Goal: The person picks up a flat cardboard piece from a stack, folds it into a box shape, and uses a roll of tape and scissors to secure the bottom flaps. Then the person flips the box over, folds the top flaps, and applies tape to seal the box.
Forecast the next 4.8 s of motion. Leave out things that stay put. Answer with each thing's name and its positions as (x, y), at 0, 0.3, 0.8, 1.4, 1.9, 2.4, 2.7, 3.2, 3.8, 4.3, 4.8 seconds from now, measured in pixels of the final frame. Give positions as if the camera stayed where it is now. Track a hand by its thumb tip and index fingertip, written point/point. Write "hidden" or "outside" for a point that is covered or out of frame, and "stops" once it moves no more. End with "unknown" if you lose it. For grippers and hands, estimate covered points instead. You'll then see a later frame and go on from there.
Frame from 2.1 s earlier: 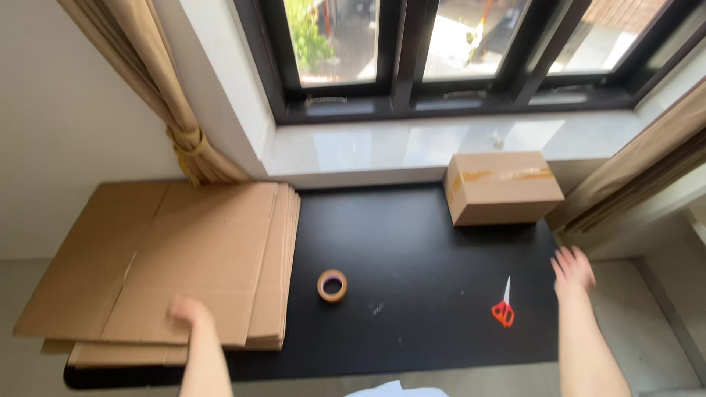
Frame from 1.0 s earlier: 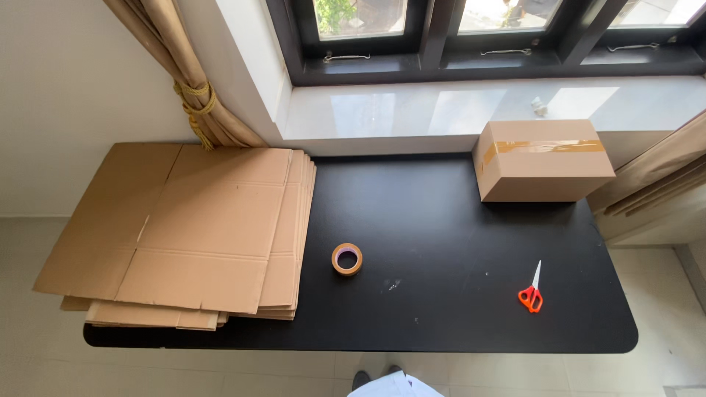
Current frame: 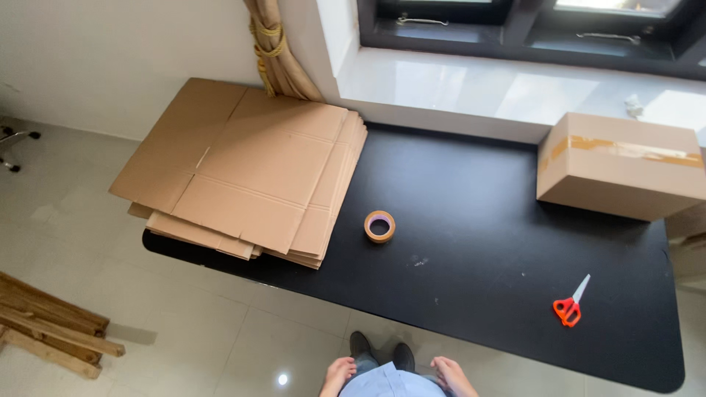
large brown cardboard box (foldable): (232, 163) (232, 163) (232, 163) (225, 157) (224, 157) (229, 162) (247, 172) (266, 178) (323, 183) (381, 203) (400, 207)
left hand: (350, 360)/(357, 355) (306, 347)/(314, 344) (231, 263)/(237, 255) (239, 235)/(245, 241) (242, 235)/(251, 240) (227, 231)/(234, 239) (219, 242)/(222, 243) (206, 238)/(210, 240) (215, 240)/(231, 232) (270, 248)/(270, 252) (288, 243)/(271, 233)
right hand: (434, 356)/(430, 365) (433, 330)/(432, 331) (334, 244)/(330, 251) (287, 219)/(297, 214) (286, 220)/(292, 222) (288, 218)/(295, 219) (321, 230)/(323, 226) (368, 237)/(373, 232) (431, 245)/(432, 253) (494, 286)/(495, 293) (506, 290)/(511, 288)

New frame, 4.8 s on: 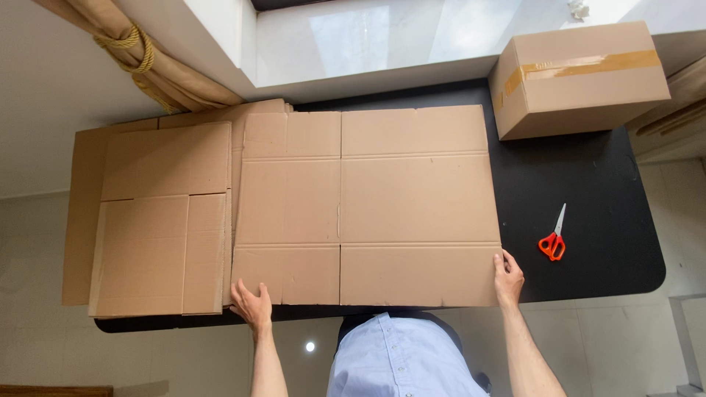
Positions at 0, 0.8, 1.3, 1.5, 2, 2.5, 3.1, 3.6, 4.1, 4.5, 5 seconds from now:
large brown cardboard box (foldable): (366, 205) (368, 202) (366, 203) (362, 204) (357, 202) (352, 194) (349, 169) (373, 125) (444, 123) (492, 132) (483, 140)
left hand: (261, 283)/(239, 278) (260, 239)/(242, 248) (255, 225)/(236, 229) (279, 225)/(245, 222) (266, 213)/(237, 211) (241, 196)/(228, 205) (214, 154)/(187, 164) (176, 6)/outside unknown
right hand: (496, 256)/(499, 249) (491, 242)/(500, 236) (484, 240)/(500, 237) (476, 242)/(492, 241) (455, 217)/(468, 210) (407, 216)/(414, 200) (479, 201)/(495, 198) (493, 211)/(497, 209) (570, 243)/(563, 229) (625, 245)/(636, 237) (617, 235)/(629, 223)

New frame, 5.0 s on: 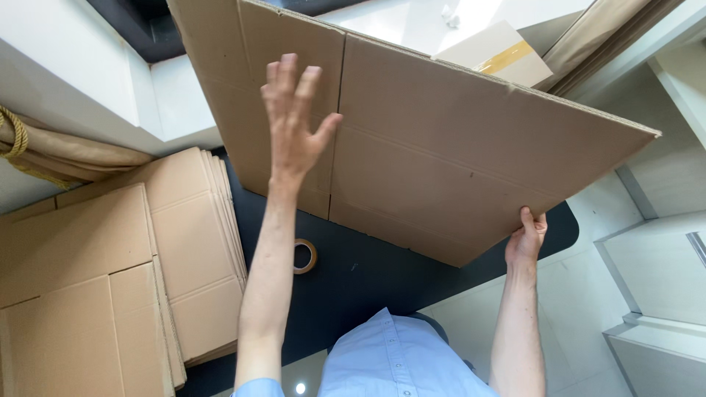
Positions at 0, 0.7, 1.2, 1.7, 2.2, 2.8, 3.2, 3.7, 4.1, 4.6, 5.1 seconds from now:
large brown cardboard box (foldable): (397, 149) (389, 144) (395, 155) (390, 158) (393, 173) (386, 158) (410, 131) (394, 132) (386, 133) (389, 150) (378, 152)
left hand: (340, 112)/(309, 67) (381, 105)/(372, 54) (375, 117)/(365, 73) (377, 130)/(355, 99) (328, 167)/(313, 155) (286, 238)/(268, 226) (282, 249)/(262, 242) (299, 224)/(276, 221) (250, 175)/(244, 167) (525, 310)/(486, 268) (321, 283)/(327, 268)
right hand: (525, 209)/(532, 195) (608, 165)/(643, 139) (511, 112)/(498, 113) (483, 114)/(496, 120) (494, 100)/(501, 106) (519, 54)/(525, 65) (571, 15)/(573, 32) (536, 69)/(525, 12) (540, 105)/(510, 89) (553, 138)/(505, 162) (521, 205)/(494, 231)

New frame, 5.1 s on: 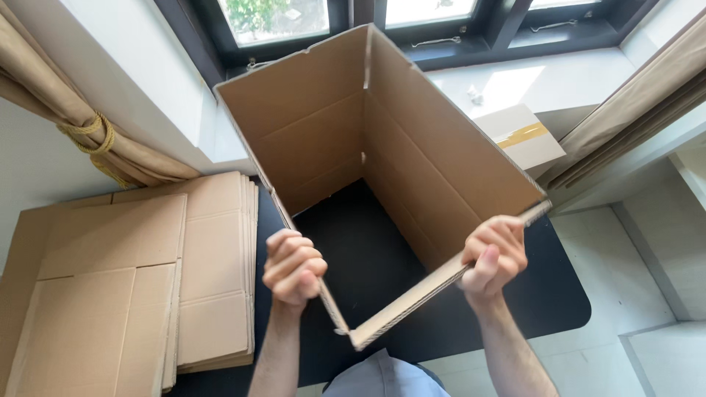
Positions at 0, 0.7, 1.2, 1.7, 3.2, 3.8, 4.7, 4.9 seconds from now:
left hand: (309, 283)/(319, 279) (307, 305)/(298, 302) (334, 296)/(297, 294) (341, 243)/(320, 274) (344, 149)/(324, 122) (320, 80)/(305, 49) (351, 155)/(333, 129) (356, 171)/(337, 149)
right hand: (485, 246)/(468, 272) (405, 307)/(431, 291) (407, 310)/(455, 302) (418, 277)/(446, 282) (406, 222)/(434, 188) (414, 219)/(453, 186) (409, 225)/(439, 192) (409, 225)/(437, 193)

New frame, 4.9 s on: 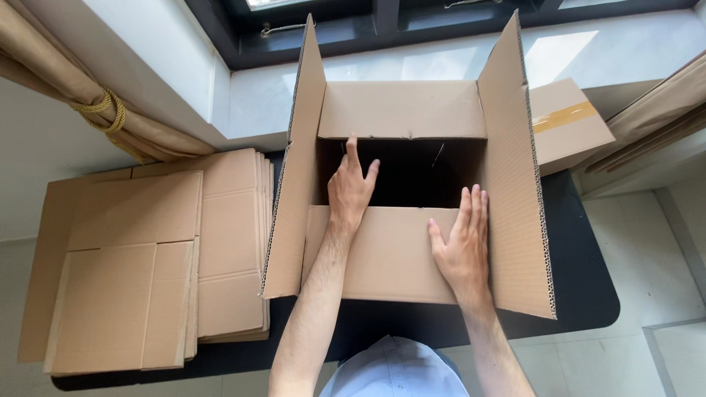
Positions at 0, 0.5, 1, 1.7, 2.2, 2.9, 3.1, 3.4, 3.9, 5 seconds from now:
large brown cardboard box (foldable): (403, 182) (397, 182) (401, 187) (387, 187) (390, 188) (389, 191) (402, 200) (398, 205) stops
left hand: (375, 161)/(355, 136) (368, 170)/(352, 146) (370, 172)/(354, 145) (369, 173)/(355, 145) (377, 181)/(365, 153) (299, 246)/(309, 191) (335, 266)/(345, 205) (394, 275)/(391, 204) (414, 252)/(401, 215) (273, 265)/(294, 275)
right hand: (430, 223)/(464, 189) (422, 288)/(422, 262) (556, 207)/(536, 154) (395, 197)/(388, 153) (383, 204)/(383, 170) (374, 214)/(386, 210) (376, 229)/(388, 222) (391, 223)/(383, 208) (395, 209)/(393, 179) (383, 237)/(385, 191)

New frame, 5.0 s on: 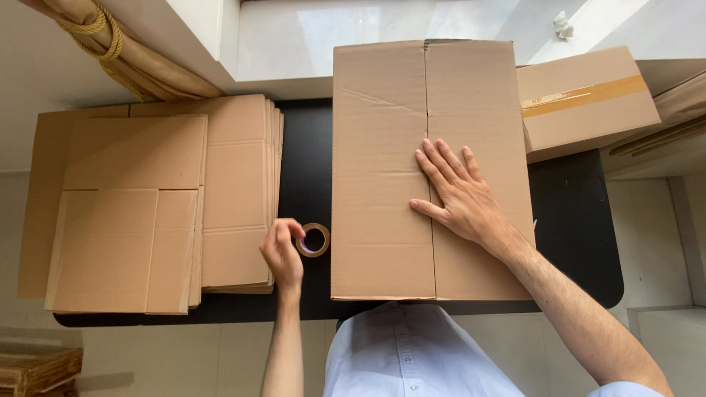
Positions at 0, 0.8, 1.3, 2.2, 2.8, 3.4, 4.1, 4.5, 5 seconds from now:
large brown cardboard box (foldable): (430, 171) (429, 170) (423, 166) (425, 163) (416, 160) (394, 174) (429, 176) (439, 172) (433, 174)
roll of brown packing tape: (312, 239) (319, 236) (308, 238) (295, 236) (282, 224) (245, 204) (374, 124) (379, 127) (394, 133)
left hand: (287, 224)/(309, 236) (313, 220)/(319, 218) (307, 251)/(308, 243) (321, 252)/(320, 245) (298, 241)/(297, 236) (274, 222)/(269, 214) (382, 155)/(379, 140) (402, 159)/(390, 148) (410, 163)/(399, 157)
right hand: (409, 205)/(416, 153) (371, 215)/(349, 190) (322, 240)/(329, 229) (294, 251)/(277, 238) (302, 236)/(285, 217) (258, 201)/(241, 193) (402, 114)/(398, 105) (409, 109)/(403, 105) (403, 113)/(415, 79)

